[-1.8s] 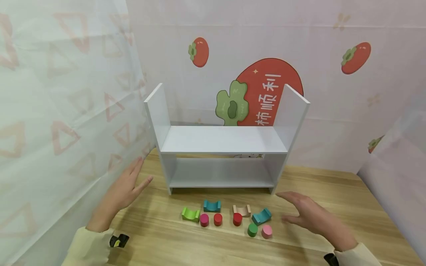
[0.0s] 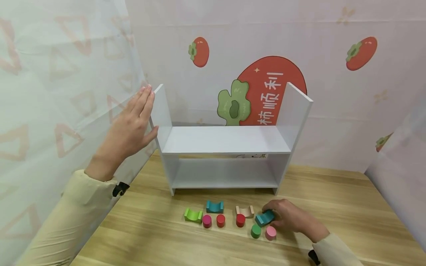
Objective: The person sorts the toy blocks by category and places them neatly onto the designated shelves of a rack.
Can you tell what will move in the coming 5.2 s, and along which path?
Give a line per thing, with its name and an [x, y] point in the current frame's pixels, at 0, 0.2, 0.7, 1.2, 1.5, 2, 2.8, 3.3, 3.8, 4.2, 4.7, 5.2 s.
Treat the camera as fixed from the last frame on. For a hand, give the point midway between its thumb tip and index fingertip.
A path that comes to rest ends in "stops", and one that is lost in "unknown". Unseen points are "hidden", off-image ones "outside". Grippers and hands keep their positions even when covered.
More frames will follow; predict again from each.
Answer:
teal arch block: [265, 218] [265, 218] [267, 218] [267, 213] [263, 203] [255, 193] [230, 162] [204, 145] [182, 142] stops
right hand: [267, 220] [266, 221] [269, 223] [270, 216] [266, 208] [259, 197] [233, 166] [208, 149] [187, 145] [183, 145] [182, 146] [193, 142]

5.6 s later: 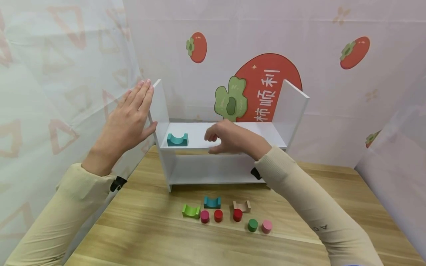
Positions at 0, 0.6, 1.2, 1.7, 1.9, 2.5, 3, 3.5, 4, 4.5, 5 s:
natural wood arch block: [242, 207] [242, 207] [242, 207] [242, 207] [242, 207] [242, 204] [239, 195] [231, 173] [218, 148] [211, 139] [209, 140]
right hand: [207, 149] [234, 176] [246, 200] [248, 208] [249, 209] [248, 207] [246, 198] [238, 174] [226, 151] [218, 142] [216, 142]

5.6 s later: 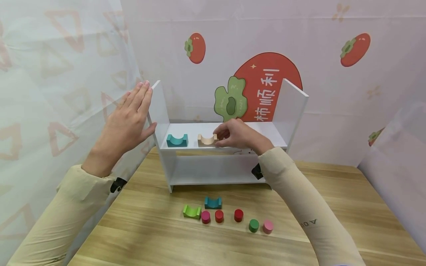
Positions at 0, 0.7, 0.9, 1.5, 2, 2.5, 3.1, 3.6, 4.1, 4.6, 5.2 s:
teal arch block: [213, 203] [213, 203] [213, 203] [213, 203] [213, 203] [213, 203] [212, 203] [214, 198] [222, 189] [229, 179] [237, 154]
right hand: [214, 142] [223, 145] [223, 150] [220, 178] [218, 198] [218, 205] [214, 206] [217, 201] [225, 192] [233, 181] [242, 155]

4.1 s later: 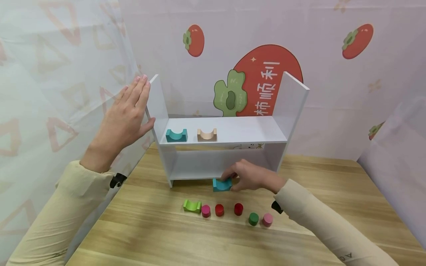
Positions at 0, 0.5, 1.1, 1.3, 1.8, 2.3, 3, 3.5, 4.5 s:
teal arch block: [222, 185] [229, 174] [237, 149] [239, 141] [239, 134] stops
right hand: [226, 188] [233, 176] [243, 151] [245, 143] [243, 135] [242, 134] [242, 127] [231, 140] [201, 194]

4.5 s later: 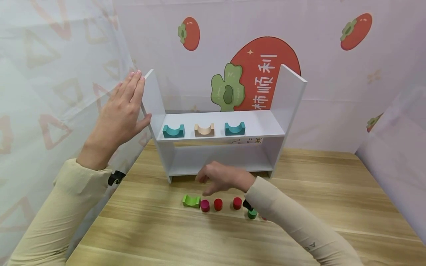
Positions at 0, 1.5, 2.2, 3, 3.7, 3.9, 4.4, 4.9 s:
lime green arch block: [191, 201] [191, 202] [201, 187] [240, 168] [266, 133] [266, 129] [263, 126] [262, 127]
right hand: [200, 191] [196, 203] [208, 189] [246, 168] [274, 134] [274, 128] [270, 126] [268, 127]

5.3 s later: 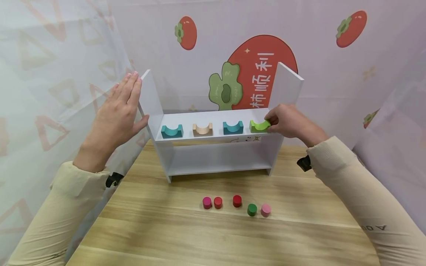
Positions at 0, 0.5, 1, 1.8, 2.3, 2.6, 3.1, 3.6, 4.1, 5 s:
light pink cylinder block: [266, 210] [266, 210] [266, 210] [266, 210] [266, 210] [266, 209] [263, 204] [248, 190] [229, 183] [199, 173]
right hand: [266, 127] [271, 125] [277, 149] [271, 206] [267, 211] [264, 212] [262, 207] [247, 194] [227, 188] [198, 177]

